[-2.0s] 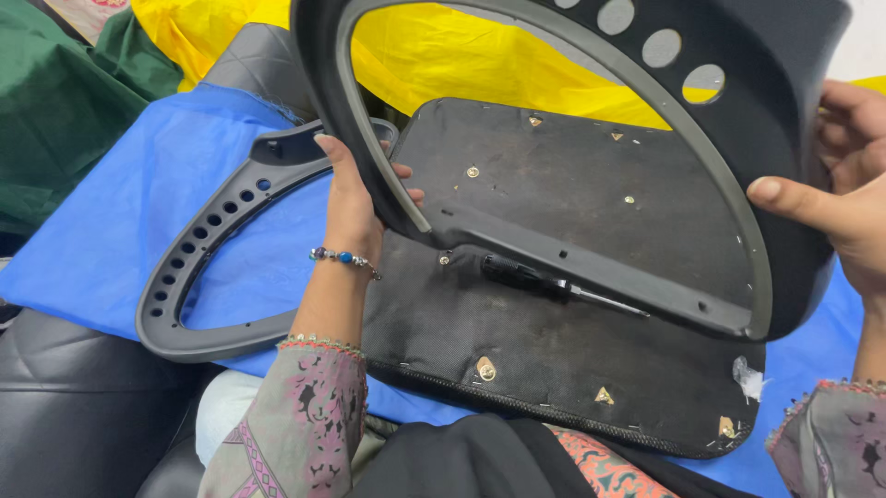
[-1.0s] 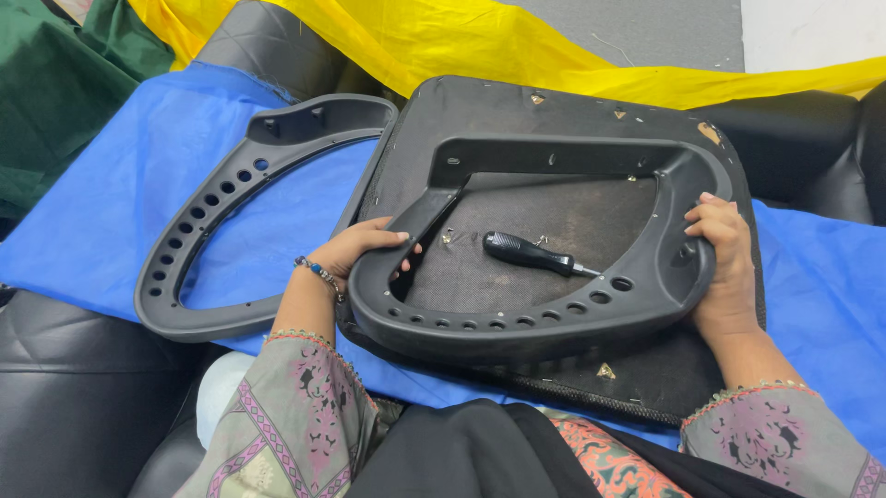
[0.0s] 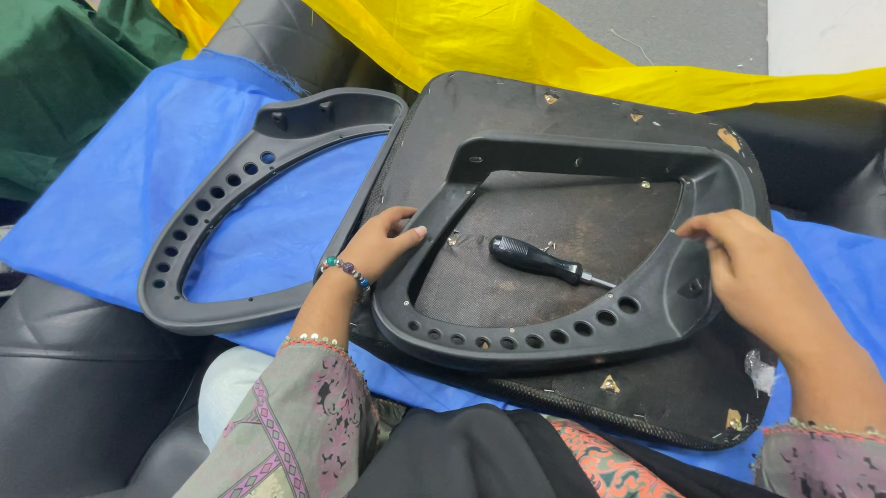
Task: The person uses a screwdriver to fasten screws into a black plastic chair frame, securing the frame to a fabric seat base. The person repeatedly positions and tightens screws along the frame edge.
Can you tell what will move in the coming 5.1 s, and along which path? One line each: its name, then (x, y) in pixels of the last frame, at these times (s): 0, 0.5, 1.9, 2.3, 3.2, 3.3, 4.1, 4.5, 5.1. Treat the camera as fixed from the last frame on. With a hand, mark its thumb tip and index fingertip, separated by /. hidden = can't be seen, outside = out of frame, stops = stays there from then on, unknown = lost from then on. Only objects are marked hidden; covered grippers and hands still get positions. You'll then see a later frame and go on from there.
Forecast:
black plastic armrest frame: (656, 281) (679, 241) (662, 247) (657, 255) (661, 246) (660, 246) (669, 251) (586, 295) (579, 300)
black-handled screwdriver: (554, 266) (545, 264) (606, 171) (594, 180) (613, 177) (616, 178) (633, 202) (625, 223) (611, 234)
left hand: (422, 235)/(413, 213) (416, 231)/(407, 214) (435, 222)/(447, 192) (435, 222)/(451, 185) (434, 221)/(444, 189) (436, 218)/(445, 188) (432, 222)/(445, 189) stops
right hand: (713, 244)/(693, 232) (583, 283)/(592, 265) (582, 221)/(592, 210) (577, 224)/(588, 215) (588, 220)/(596, 213) (587, 220)/(596, 212) (592, 214)/(598, 211) (580, 218)/(585, 214) (571, 222)/(574, 220)

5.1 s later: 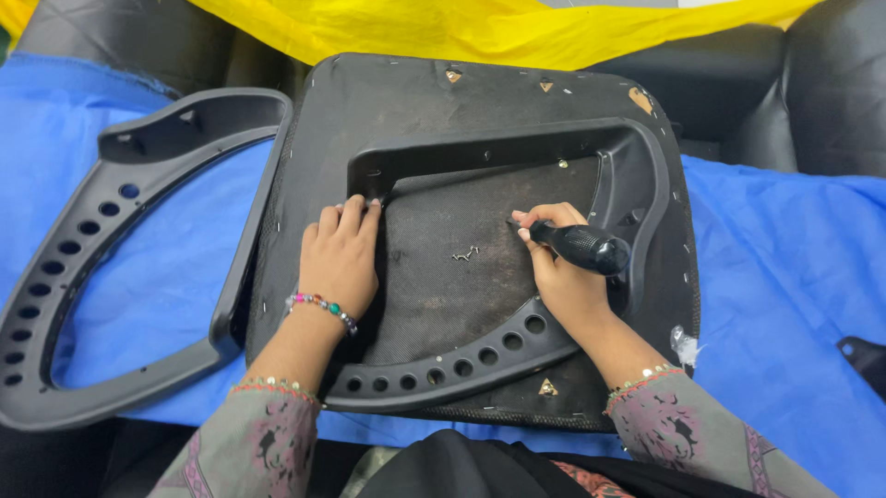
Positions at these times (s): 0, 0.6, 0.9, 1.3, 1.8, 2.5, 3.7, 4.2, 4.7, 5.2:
black plastic armrest frame: (537, 307) (623, 201) (599, 246) (599, 251) (594, 255) (594, 259) (586, 260) stops
black-handled screwdriver: (565, 241) (568, 236) (500, 217) (429, 170) (427, 214) (436, 201) (428, 184) (433, 182) (414, 179) (376, 158)
left hand: (360, 249)/(374, 201) (368, 242)/(374, 200) (367, 242)/(374, 201) (374, 236)/(377, 219) (372, 225)/(372, 218) (377, 229)/(374, 217) (368, 221)/(371, 204) (364, 223)/(354, 183) (371, 225)/(360, 207) (380, 230)/(371, 202)
right hand: (521, 230)/(524, 228) (512, 239)/(517, 230) (449, 232)/(456, 220) (390, 208)/(402, 173) (375, 224)/(389, 201) (387, 206)/(404, 187) (388, 200)/(401, 177) (394, 195)/(408, 174) (374, 199)/(392, 176) (353, 190)/(366, 165)

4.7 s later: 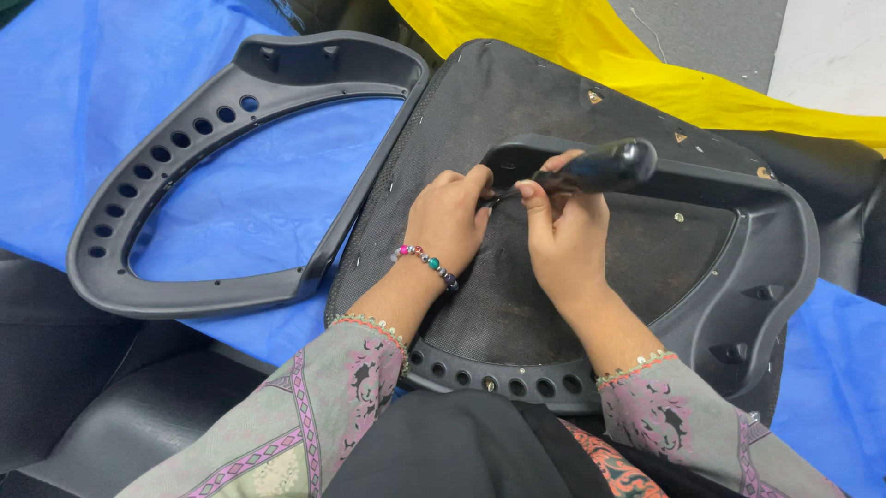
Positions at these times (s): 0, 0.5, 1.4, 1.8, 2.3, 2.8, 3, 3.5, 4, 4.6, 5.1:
black-handled screwdriver: (568, 177) (542, 146) (578, 187) (561, 180) (548, 185) (543, 159) (570, 150) (549, 169) (597, 221) (593, 233) (580, 182)
right hand: (521, 183)/(544, 168) (507, 169)/(527, 150) (533, 188)/(553, 175) (522, 188)/(540, 171) (514, 190)/(521, 189) (506, 180)/(522, 167) (524, 164)/(545, 156) (506, 187)/(521, 173) (552, 211)/(574, 199) (549, 222)/(579, 207) (534, 181)/(557, 169)

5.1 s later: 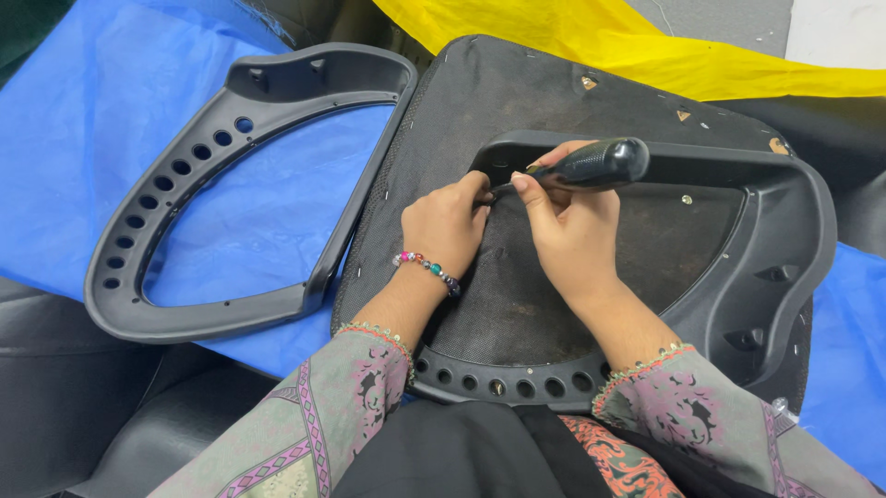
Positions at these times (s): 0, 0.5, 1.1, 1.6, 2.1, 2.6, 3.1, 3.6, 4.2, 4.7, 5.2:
black plastic armrest frame: (712, 290) (706, 296) (714, 288) (702, 298) (710, 295) (704, 292) (698, 285) (691, 283) (700, 286) stops
black-handled screwdriver: (568, 174) (551, 163) (497, 140) (527, 132) (514, 137) (517, 139) (573, 204) (591, 233) (583, 220) (558, 172) (534, 151)
right hand: (521, 177)/(543, 163) (506, 175)/(527, 161) (474, 168)/(502, 139) (493, 160)/(502, 144) (476, 162)/(502, 138) (500, 168)/(511, 139) (534, 213)/(546, 195) (555, 228)/(578, 206) (554, 220)/(565, 199) (523, 191)/(535, 175) (504, 174)/(516, 158)

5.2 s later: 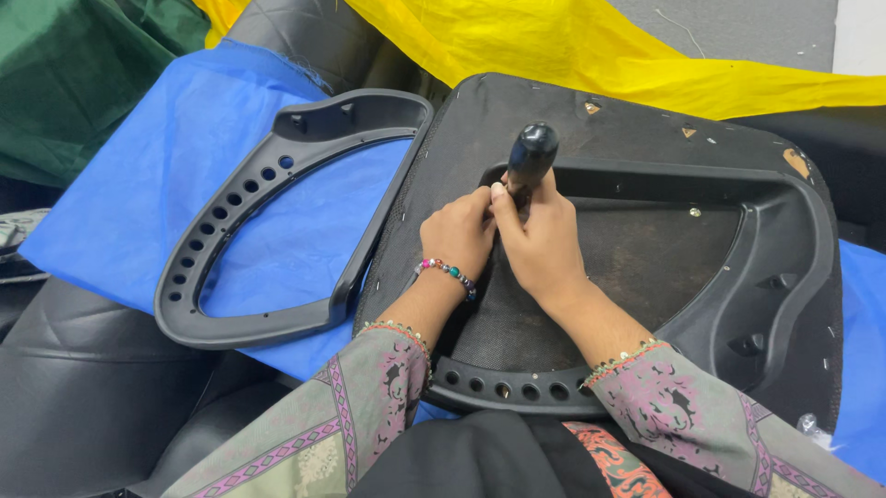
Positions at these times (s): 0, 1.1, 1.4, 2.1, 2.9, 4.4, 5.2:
black-handled screwdriver: (525, 169) (513, 173) (513, 150) (516, 155) (574, 229) (524, 159) (575, 174)
left hand: (499, 213)/(488, 209) (504, 212)/(496, 202) (500, 218)/(492, 202) (500, 221)/(494, 205) (497, 217)/(495, 212) (504, 238)/(498, 203) (502, 237)/(500, 203)
right hand: (498, 191)/(510, 177) (487, 194)/(506, 177) (490, 176)/(504, 158) (497, 186)/(506, 174) (532, 221)/(544, 204) (500, 188)/(514, 172) (526, 198)/(545, 178)

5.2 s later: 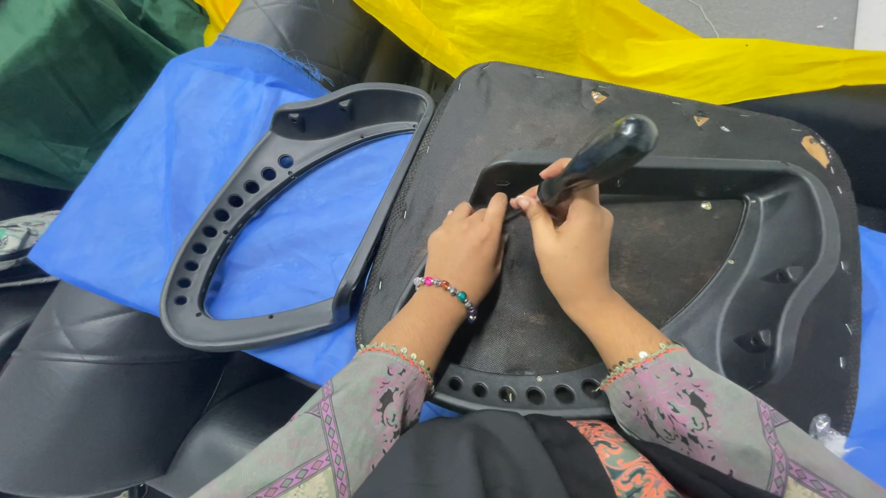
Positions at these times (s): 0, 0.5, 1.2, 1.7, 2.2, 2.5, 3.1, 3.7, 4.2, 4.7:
black plastic armrest frame: (728, 290) (738, 297) (742, 301) (743, 306) (751, 304) (751, 302) (764, 291) (761, 298) (754, 302) (767, 291)
black-handled screwdriver: (579, 172) (561, 168) (556, 170) (537, 151) (533, 146) (505, 174) (499, 163) (505, 157) (535, 147) (504, 146)
left hand: (504, 237)/(501, 202) (500, 225)/(490, 210) (502, 221)/(494, 209) (500, 220)/(494, 207) (505, 223)/(495, 211) stops
right hand: (527, 197)/(547, 177) (517, 198)/(532, 177) (503, 192)/(517, 180) (502, 191)/(514, 174) (496, 170)/(505, 176) (478, 200)/(495, 202) (487, 199)/(493, 167) (506, 199)/(489, 178) (499, 168)/(511, 173) (481, 186)/(495, 181)

